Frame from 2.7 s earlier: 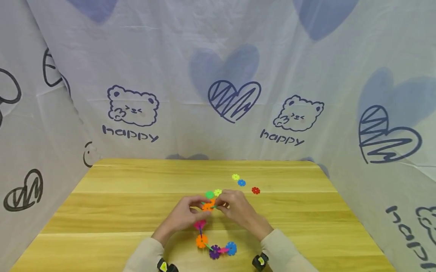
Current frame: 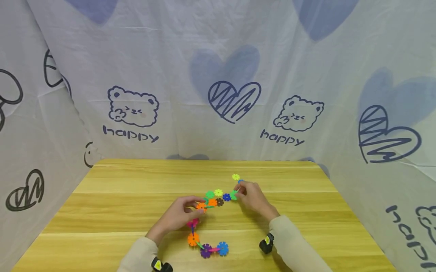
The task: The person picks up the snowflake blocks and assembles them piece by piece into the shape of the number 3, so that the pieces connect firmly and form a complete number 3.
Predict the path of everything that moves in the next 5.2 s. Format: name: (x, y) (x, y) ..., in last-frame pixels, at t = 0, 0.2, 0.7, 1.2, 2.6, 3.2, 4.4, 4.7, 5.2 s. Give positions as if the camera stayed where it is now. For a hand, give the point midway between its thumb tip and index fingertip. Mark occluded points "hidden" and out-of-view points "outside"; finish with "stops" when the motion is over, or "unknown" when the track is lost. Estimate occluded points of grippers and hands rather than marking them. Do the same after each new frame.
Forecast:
multicolored snowflake block chain: (193, 224) (194, 224) (195, 225) (196, 224) (197, 220) (196, 220) (190, 203) (189, 204) (185, 205)
light green snowflake block: (234, 196) (231, 196) (227, 200) (222, 203) (221, 203) (219, 203) (215, 218) (211, 223) (205, 225)
right hand: (232, 191) (229, 191) (224, 195) (220, 198) (218, 197) (218, 198) (215, 210) (213, 215) (216, 201)

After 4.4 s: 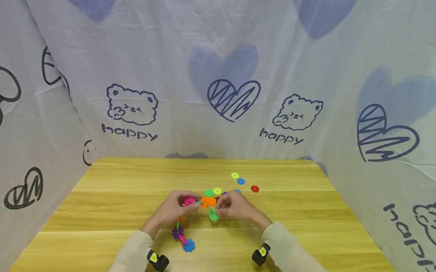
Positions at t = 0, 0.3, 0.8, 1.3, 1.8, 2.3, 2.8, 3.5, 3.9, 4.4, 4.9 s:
light green snowflake block: (214, 216) (210, 222) (204, 224) (203, 227) (203, 228) (203, 230) (205, 232) (205, 234) (205, 234) stops
orange snowflake block: (212, 202) (212, 202) (212, 202) (211, 202) (212, 203) (213, 204) (211, 204) (208, 207) (206, 209) stops
left hand: (201, 198) (200, 201) (196, 204) (197, 207) (198, 208) (198, 209) (200, 210) (200, 212) stops
right hand: (214, 209) (212, 214) (215, 199) (209, 198) (210, 200) (211, 197) (209, 198) (207, 201) (206, 204) stops

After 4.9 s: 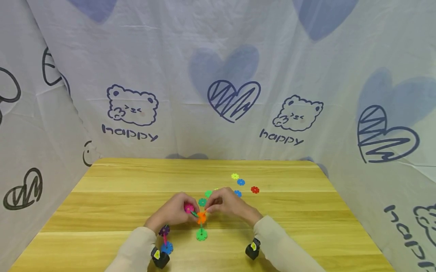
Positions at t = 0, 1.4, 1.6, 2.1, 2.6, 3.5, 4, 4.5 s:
multicolored snowflake block chain: (189, 209) (189, 207) (189, 206) (186, 204) (186, 203) (188, 198) stops
light green snowflake block: (202, 235) (200, 236) (200, 235) (198, 231) (198, 228) (201, 222) stops
orange snowflake block: (204, 212) (201, 212) (202, 212) (200, 208) (198, 205) (201, 200) (203, 198) (205, 199)
brown snowflake block: (218, 201) (218, 201) (218, 201) (218, 201) (218, 201) (218, 200) (214, 192) (212, 193)
left hand: (198, 215) (201, 212) (203, 211) (199, 207) (201, 202) (203, 198) stops
right hand: (205, 207) (204, 208) (204, 207) (215, 192) (218, 196) (217, 194) (214, 187) (211, 187)

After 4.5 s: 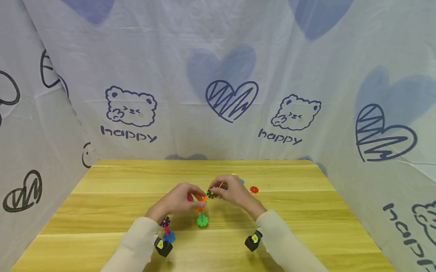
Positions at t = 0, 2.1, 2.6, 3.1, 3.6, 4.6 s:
right hand: (209, 187) (209, 188) (207, 188) (212, 185) (220, 186) (223, 194)

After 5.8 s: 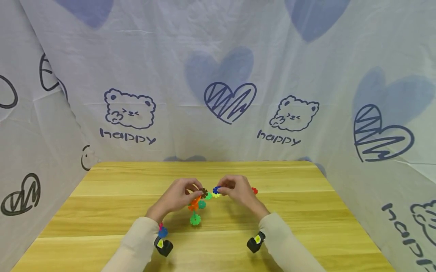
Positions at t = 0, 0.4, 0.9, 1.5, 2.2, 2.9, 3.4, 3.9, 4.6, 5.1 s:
multicolored snowflake block chain: (183, 203) (182, 203) (183, 203) (182, 204) (181, 206) (189, 204) (188, 205) (185, 206) (174, 205) (169, 205)
light green snowflake block: (196, 220) (195, 219) (196, 220) (195, 221) (193, 224) (208, 221) (208, 220) (206, 220) (196, 217) (191, 216)
orange snowflake block: (197, 200) (197, 200) (198, 200) (197, 201) (197, 202) (204, 199) (204, 199) (202, 199) (190, 198) (186, 198)
brown snowflake block: (204, 193) (204, 193) (205, 193) (205, 194) (203, 195) (208, 192) (208, 191) (206, 191) (198, 189) (193, 188)
dark blue snowflake block: (217, 190) (215, 190) (213, 190) (210, 192) (208, 194) (212, 190) (212, 189) (211, 185) (200, 183) (195, 182)
left hand: (202, 190) (202, 189) (203, 190) (202, 190) (202, 193) (204, 186) (208, 186) (207, 186) (201, 183) (196, 183)

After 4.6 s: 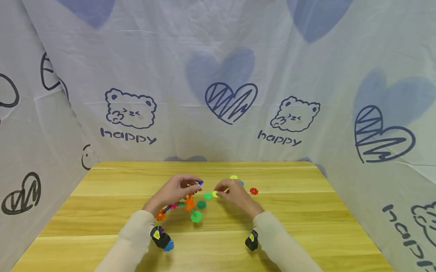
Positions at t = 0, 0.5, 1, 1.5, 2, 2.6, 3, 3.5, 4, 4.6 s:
brown snowflake block: (199, 189) (194, 188) hidden hidden hidden (193, 191) (194, 193) (194, 195) stops
teal snowflake block: (202, 205) (202, 205) (201, 204) (203, 205) (207, 203) (212, 195) (216, 189) (215, 186) (211, 184) (209, 187)
right hand: (214, 189) (205, 195) (199, 200) (201, 202) (205, 198) (211, 189) (214, 184) (213, 181) (209, 179) (208, 180)

